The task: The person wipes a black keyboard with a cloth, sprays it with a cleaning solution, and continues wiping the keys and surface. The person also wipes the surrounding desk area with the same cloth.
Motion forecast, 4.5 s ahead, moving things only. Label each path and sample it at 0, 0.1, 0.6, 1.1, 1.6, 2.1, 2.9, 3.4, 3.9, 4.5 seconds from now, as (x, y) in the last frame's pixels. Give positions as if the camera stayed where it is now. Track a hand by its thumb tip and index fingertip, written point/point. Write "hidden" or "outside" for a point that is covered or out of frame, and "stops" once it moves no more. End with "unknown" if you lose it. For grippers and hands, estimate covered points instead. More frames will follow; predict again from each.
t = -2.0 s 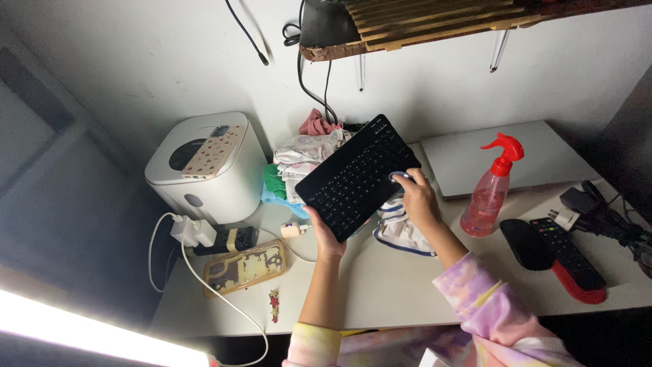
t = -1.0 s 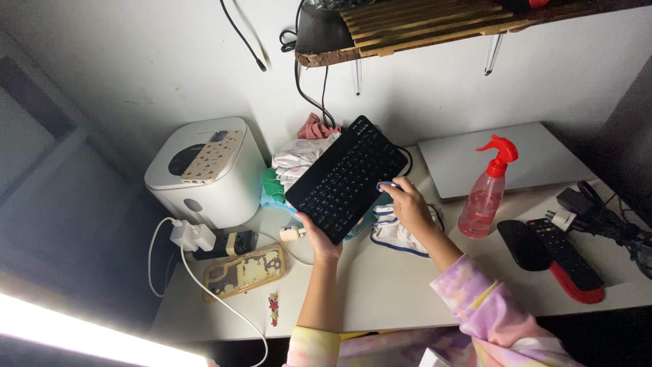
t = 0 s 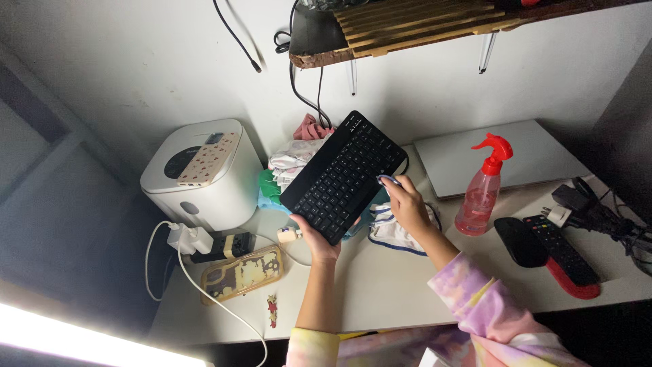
black keyboard: (343, 177) (347, 178) (341, 178) (348, 179) (347, 179) (350, 179) stops
white cloth with navy trim: (394, 227) (395, 227) (396, 228) (396, 226) (396, 225) (399, 222) (405, 223) (400, 224) (401, 227) (414, 220)
left hand: (290, 215)/(316, 193) (294, 214)/(317, 194) (288, 215)/(313, 192) (296, 214)/(319, 192) (293, 214)/(317, 192) (294, 213)/(320, 191) (301, 211)/(321, 194) stops
right hand: (388, 188)/(383, 177) (390, 188)/(383, 176) (393, 189)/(384, 177) (395, 186)/(388, 172) (402, 185)/(393, 172) (412, 177)/(409, 164) (419, 173)/(413, 157) (405, 184)/(393, 169) (389, 189)/(377, 178) (360, 214)/(345, 207)

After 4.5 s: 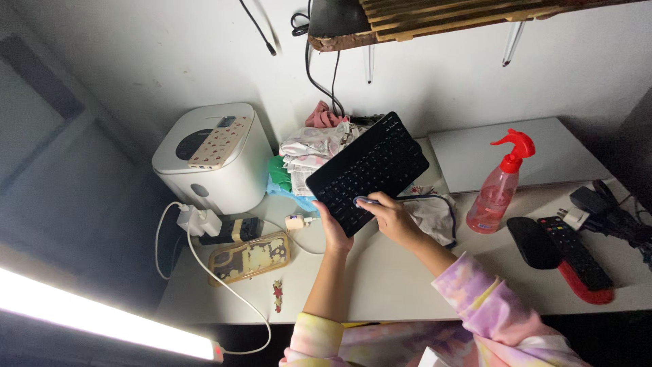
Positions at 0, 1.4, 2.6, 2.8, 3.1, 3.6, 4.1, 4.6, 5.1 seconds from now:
black keyboard: (367, 173) (381, 176) (371, 173) (370, 173) (373, 173) stops
white cloth with navy trim: (429, 216) (431, 217) (430, 216) (429, 217) (412, 224) (415, 223) (413, 222) (418, 217) (417, 218)
right hand: (373, 207)/(358, 200) (378, 205)/(364, 198) (374, 209)/(359, 200) (384, 198)/(371, 189) (401, 187)/(389, 173) (393, 190)/(384, 178) (421, 175)/(411, 162) (437, 168)/(431, 153) (425, 171)/(418, 157)

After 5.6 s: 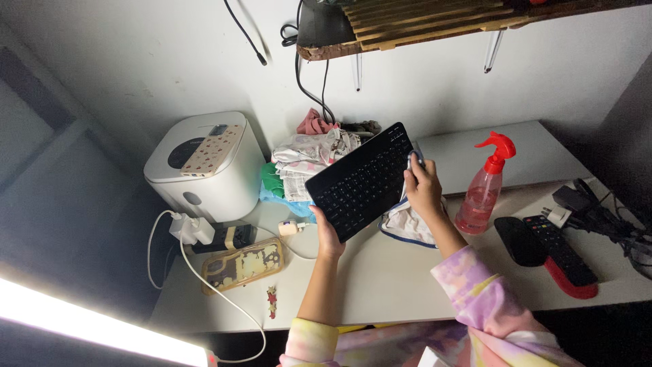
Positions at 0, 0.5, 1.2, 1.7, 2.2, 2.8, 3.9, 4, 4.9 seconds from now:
white cloth with navy trim: (406, 220) (406, 221) (408, 222) (430, 215) (429, 215) (425, 217) (423, 217) (421, 217) (406, 216)
left hand: (311, 207)/(333, 192) (313, 207)/(336, 192) (315, 207)/(337, 193) (312, 207)/(334, 194) (313, 208)/(337, 193) (319, 209)/(344, 200) (329, 207)/(345, 198) (325, 207)/(343, 196) (310, 207)/(329, 192)
right hand: (407, 173)/(410, 156) (407, 172)/(409, 153) (403, 176)/(396, 159) (384, 189)/(369, 180) (385, 187)/(373, 181) (357, 216)/(338, 207) (351, 200)/(352, 188) (352, 194)/(351, 190) (326, 178)/(327, 163)

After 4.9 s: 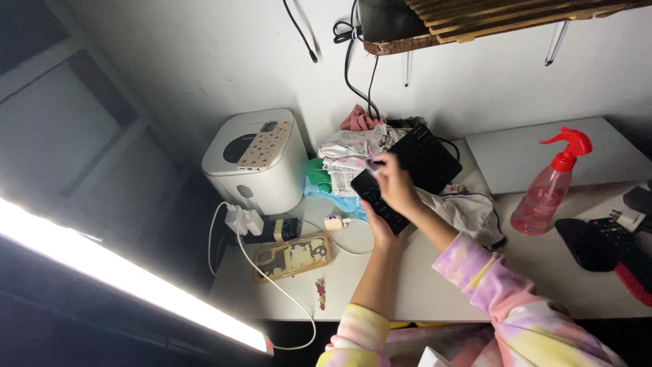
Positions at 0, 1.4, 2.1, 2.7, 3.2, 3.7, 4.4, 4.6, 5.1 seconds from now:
white cloth with navy trim: (465, 214) (435, 209) (442, 199) (440, 202) (441, 202) (444, 207) (456, 205) (463, 208) (458, 205)
right hand: (378, 174)/(379, 159) (411, 155)/(401, 138) (428, 144)/(417, 124) (428, 151)/(415, 137) (432, 149)/(424, 127) (416, 158)/(408, 139) (377, 183)/(363, 174) (390, 172)/(378, 161) (378, 186)/(368, 177)

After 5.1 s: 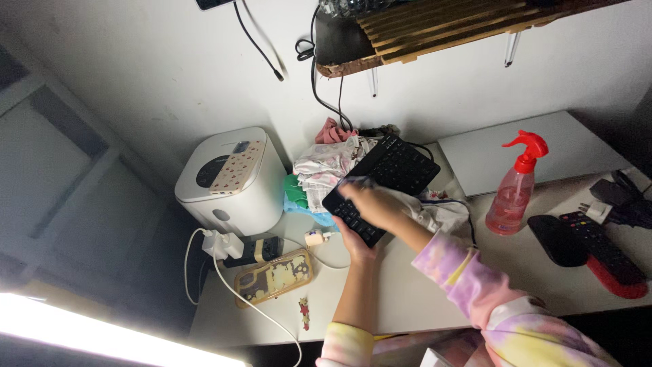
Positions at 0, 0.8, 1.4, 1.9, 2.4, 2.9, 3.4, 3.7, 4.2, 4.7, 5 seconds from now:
black keyboard: (381, 189) (374, 188) (354, 187) (350, 188) (349, 188) (350, 186) (350, 188) (350, 189) (347, 188) stops
white cloth with navy trim: (436, 213) (427, 217) (430, 226) (423, 230) (396, 286) (450, 224) (449, 286) (488, 283) (495, 289) stops
red spray bottle: (515, 189) (515, 189) (515, 189) (515, 189) (515, 189) (515, 189) (515, 189) (515, 189) (521, 192) (527, 208) (534, 207)
left hand: (334, 218)/(352, 201) (329, 219)/(344, 202) (316, 226)/(330, 205) (313, 230)/(325, 207) (311, 230)/(324, 206) (310, 229)/(323, 206) (311, 229)/(323, 207) (310, 232)/(325, 209) (307, 233)/(321, 208) stops
right hand: (357, 200)/(347, 191) (404, 165)/(393, 144) (422, 175)/(426, 157) (401, 240)/(417, 211) (388, 307)/(380, 275) (440, 211)/(426, 182) (433, 292)/(415, 270) (472, 296)/(452, 274) (491, 172)/(539, 152) (447, 213)/(464, 200) (462, 216)/(469, 205)

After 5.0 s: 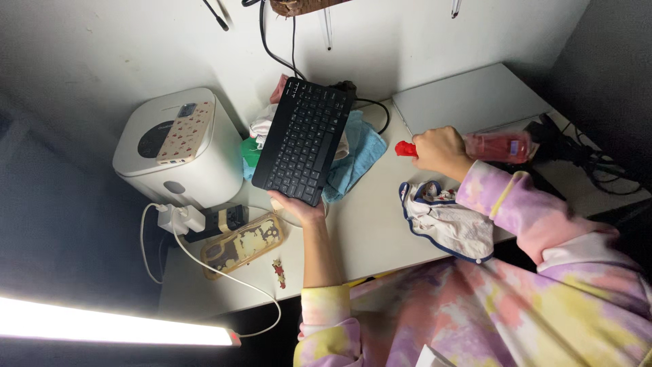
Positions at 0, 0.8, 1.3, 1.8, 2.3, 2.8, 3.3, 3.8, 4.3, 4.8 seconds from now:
white cloth with navy trim: (447, 220) (447, 220) (447, 220) (447, 220) (447, 220) (447, 220) (443, 219) (427, 159) (428, 209) (408, 220)
red spray bottle: (475, 147) (538, 118) (497, 107) stops
right hand: (416, 160)/(422, 149) (510, 80)/(525, 86) (497, 61)/(504, 75) (489, 67)/(501, 76) (484, 71)/(498, 83) (503, 75)/(535, 69) (419, 196)/(411, 177) (420, 150)/(411, 134) (398, 202)/(391, 177) (382, 209)/(372, 197)

